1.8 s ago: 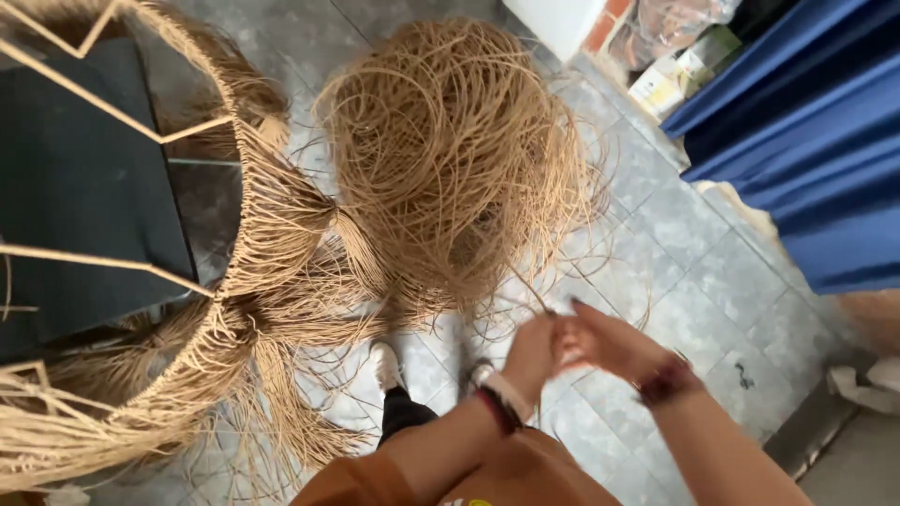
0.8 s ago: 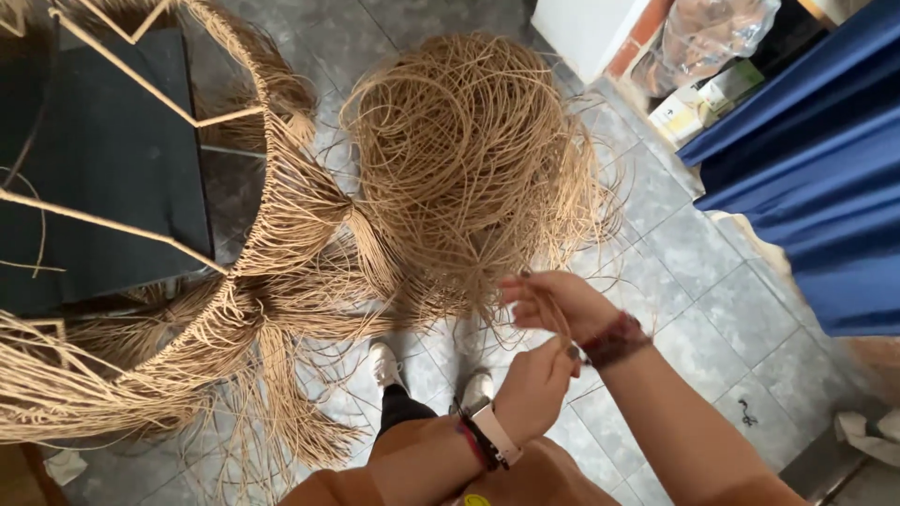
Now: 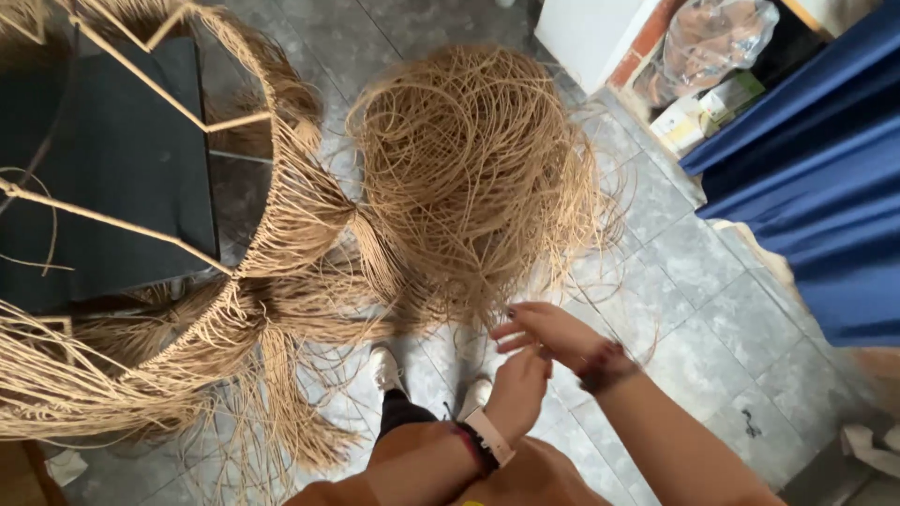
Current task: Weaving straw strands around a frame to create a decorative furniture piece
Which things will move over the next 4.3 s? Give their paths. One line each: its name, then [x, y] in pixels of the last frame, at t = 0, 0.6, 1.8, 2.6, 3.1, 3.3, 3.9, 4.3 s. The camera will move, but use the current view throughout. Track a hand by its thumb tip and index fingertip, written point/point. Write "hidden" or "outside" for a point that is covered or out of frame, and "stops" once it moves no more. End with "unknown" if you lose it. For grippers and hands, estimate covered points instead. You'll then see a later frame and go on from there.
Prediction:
tan straw strand: [541, 349] [564, 409] [518, 365] [313, 451] [82, 393] [39, 446] outside outside
left hand: [536, 359]/[544, 374] [512, 306]/[527, 310] [498, 312]/[516, 309] [153, 351]/[176, 363] outside/[5, 344] outside outside outside
right hand: [511, 311]/[506, 314] [559, 343]/[532, 357] [537, 349]/[519, 331] [340, 368]/[317, 373] [91, 363]/[110, 379] [74, 386]/[92, 405] outside [15, 323]/[38, 319]

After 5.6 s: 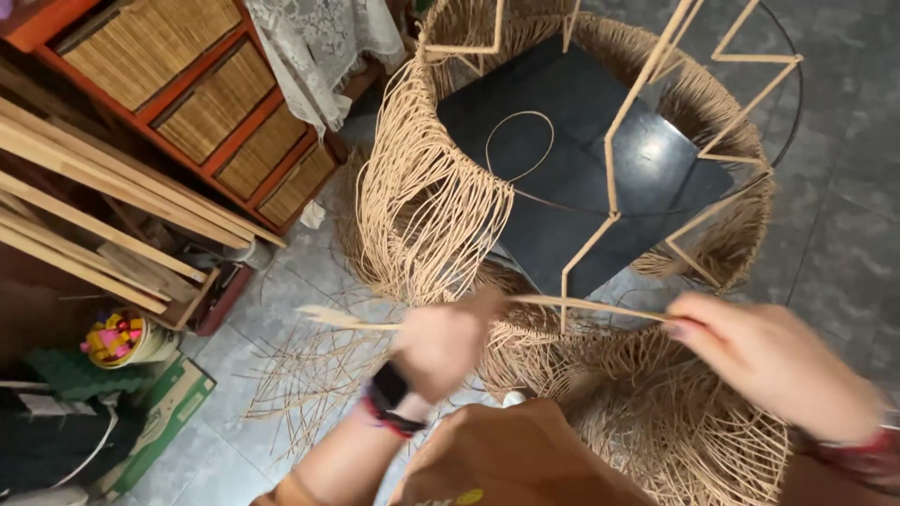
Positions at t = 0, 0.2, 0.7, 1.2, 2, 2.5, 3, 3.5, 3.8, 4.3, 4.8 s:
tan straw strand: [562, 302] [561, 308] [555, 279] [547, 309] [573, 287] [570, 290] [573, 280] [566, 277] [562, 276] [555, 203] [537, 189]
left hand: [477, 314]/[498, 307] [477, 330]/[468, 279] [450, 328]/[443, 294] [457, 345]/[442, 324] [517, 316]/[512, 287] [537, 300]/[536, 291] [560, 287]/[553, 290] [525, 280]/[526, 281] [523, 274]/[530, 275] [531, 238]/[550, 229] [549, 222]/[545, 191]
right hand: [675, 337]/[668, 336] [670, 349]/[667, 350] [695, 325]/[692, 337] [639, 312]/[649, 323] [622, 288]/[609, 291] [615, 286]/[595, 284] [609, 275]/[575, 266] [612, 276]/[608, 291] [610, 283]/[592, 274] [596, 197]/[580, 189] [559, 202]/[556, 205]

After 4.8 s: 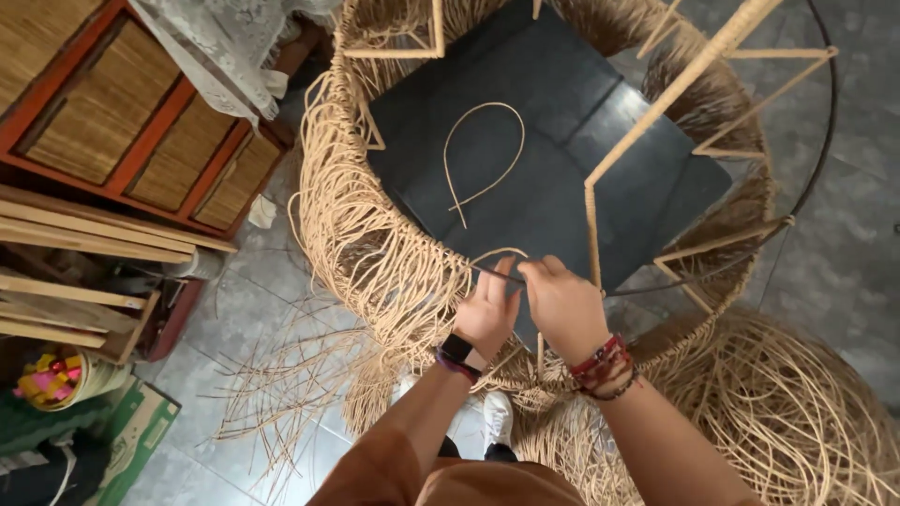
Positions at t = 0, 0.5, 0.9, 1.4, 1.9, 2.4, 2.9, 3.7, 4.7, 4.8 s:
tan straw strand: [502, 253] [528, 297] [534, 308] [536, 318] [524, 310] [520, 313] [517, 314] [506, 305] stops
left hand: [518, 291]/[511, 257] [527, 312]/[532, 311] [535, 350]/[538, 347] [532, 303]/[530, 288] [506, 361]/[515, 371] [544, 418]/[553, 409] [553, 416]/[556, 426] [532, 368]/[534, 368] [521, 416]/[514, 403] [524, 389]/[517, 389]
right hand: [529, 273]/[525, 275] [528, 317]/[542, 279] [534, 362]/[533, 363] [546, 329]/[539, 324] [535, 331]/[533, 327] [533, 323]/[533, 325] [527, 321]/[526, 323] [519, 321]/[518, 318] stops

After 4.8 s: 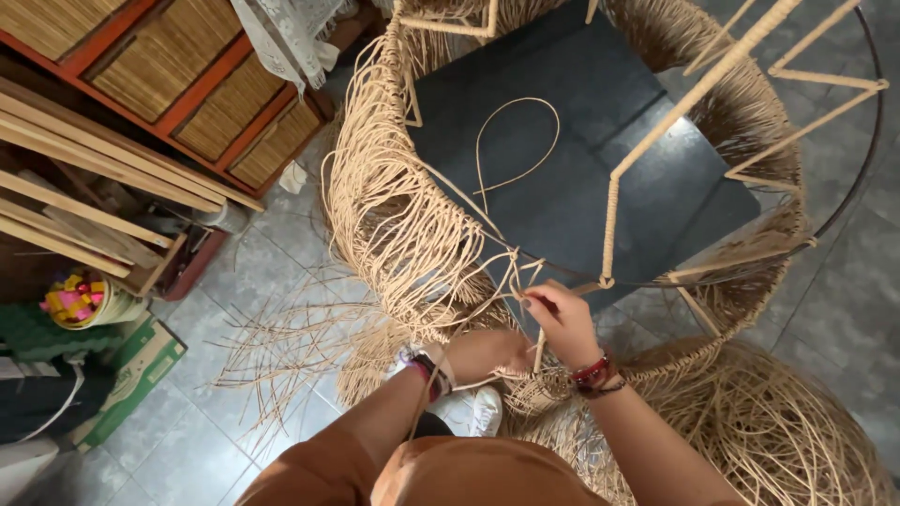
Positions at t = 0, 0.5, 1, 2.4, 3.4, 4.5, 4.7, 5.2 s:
tan straw strand: [510, 284] [507, 283] [507, 282] [514, 268] [514, 277] [467, 259] hidden hidden
left hand: [518, 367]/[512, 367] [487, 401]/[494, 402] [500, 372]/[495, 371] [507, 240]/[509, 242] [515, 191]/[515, 194] [463, 310]/[465, 271] [434, 326]/[437, 288] [557, 434]/[571, 440]
right hand: [523, 300]/[522, 297] [518, 299]/[517, 296] [517, 299]/[514, 296] [531, 300]/[518, 295] [520, 323]/[514, 326] [491, 243]/[493, 237] [488, 250]/[495, 232] [583, 490]/[611, 464]

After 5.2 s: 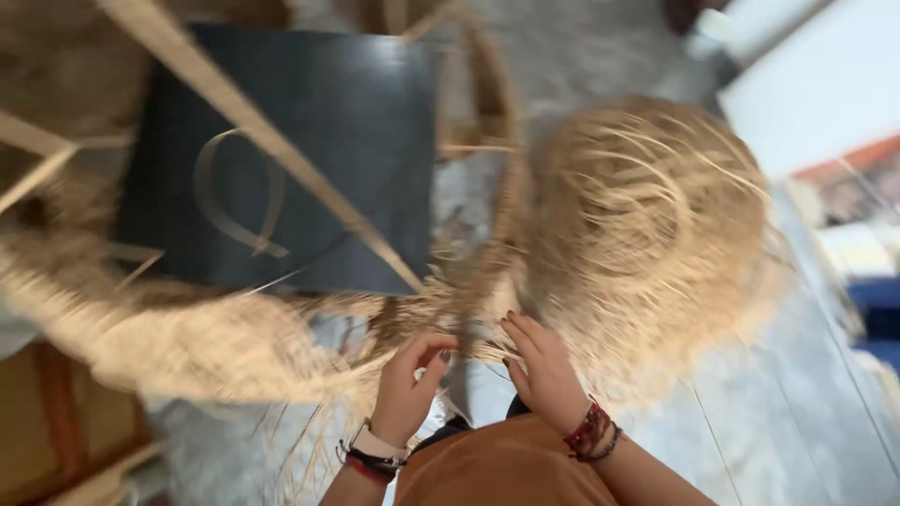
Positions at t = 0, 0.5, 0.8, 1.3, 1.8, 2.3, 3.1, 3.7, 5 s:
tan straw strand: hidden hidden hidden [742, 340] [769, 445] [770, 391] [871, 451] outside outside
left hand: [444, 357]/[459, 348] [696, 309]/[703, 308] [678, 306]/[689, 307] [735, 331]/[769, 365] [808, 451]/[817, 442] [790, 488]/[809, 478] outside outside outside
right hand: [508, 360]/[504, 325] [719, 345]/[726, 321] [669, 310]/[670, 297] [759, 341]/[753, 322] [875, 482]/[833, 458] [774, 403]/[765, 417] [877, 465]/[867, 483] outside/[894, 463] outside/[899, 423]

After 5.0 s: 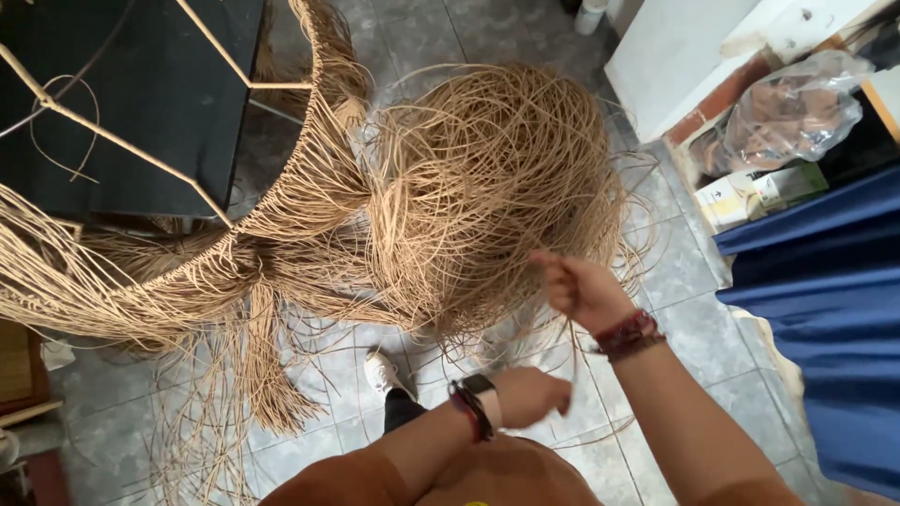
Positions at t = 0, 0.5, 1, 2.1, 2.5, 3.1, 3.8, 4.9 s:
tan straw strand: [571, 337] [577, 394] [534, 377] [424, 324] [429, 367] [252, 389] [9, 371] outside
left hand: [566, 394]/[567, 408] [528, 278]/[539, 302] [486, 311]/[504, 295] [322, 359]/[353, 355] [369, 414]/[373, 407] [168, 493]/[167, 478] outside outside
right hand: [557, 265]/[536, 266] [590, 327]/[561, 321] [517, 289]/[516, 322] [509, 328]/[505, 344] [502, 368]/[501, 363] [362, 347]/[367, 347] [118, 315]/[134, 314] outside

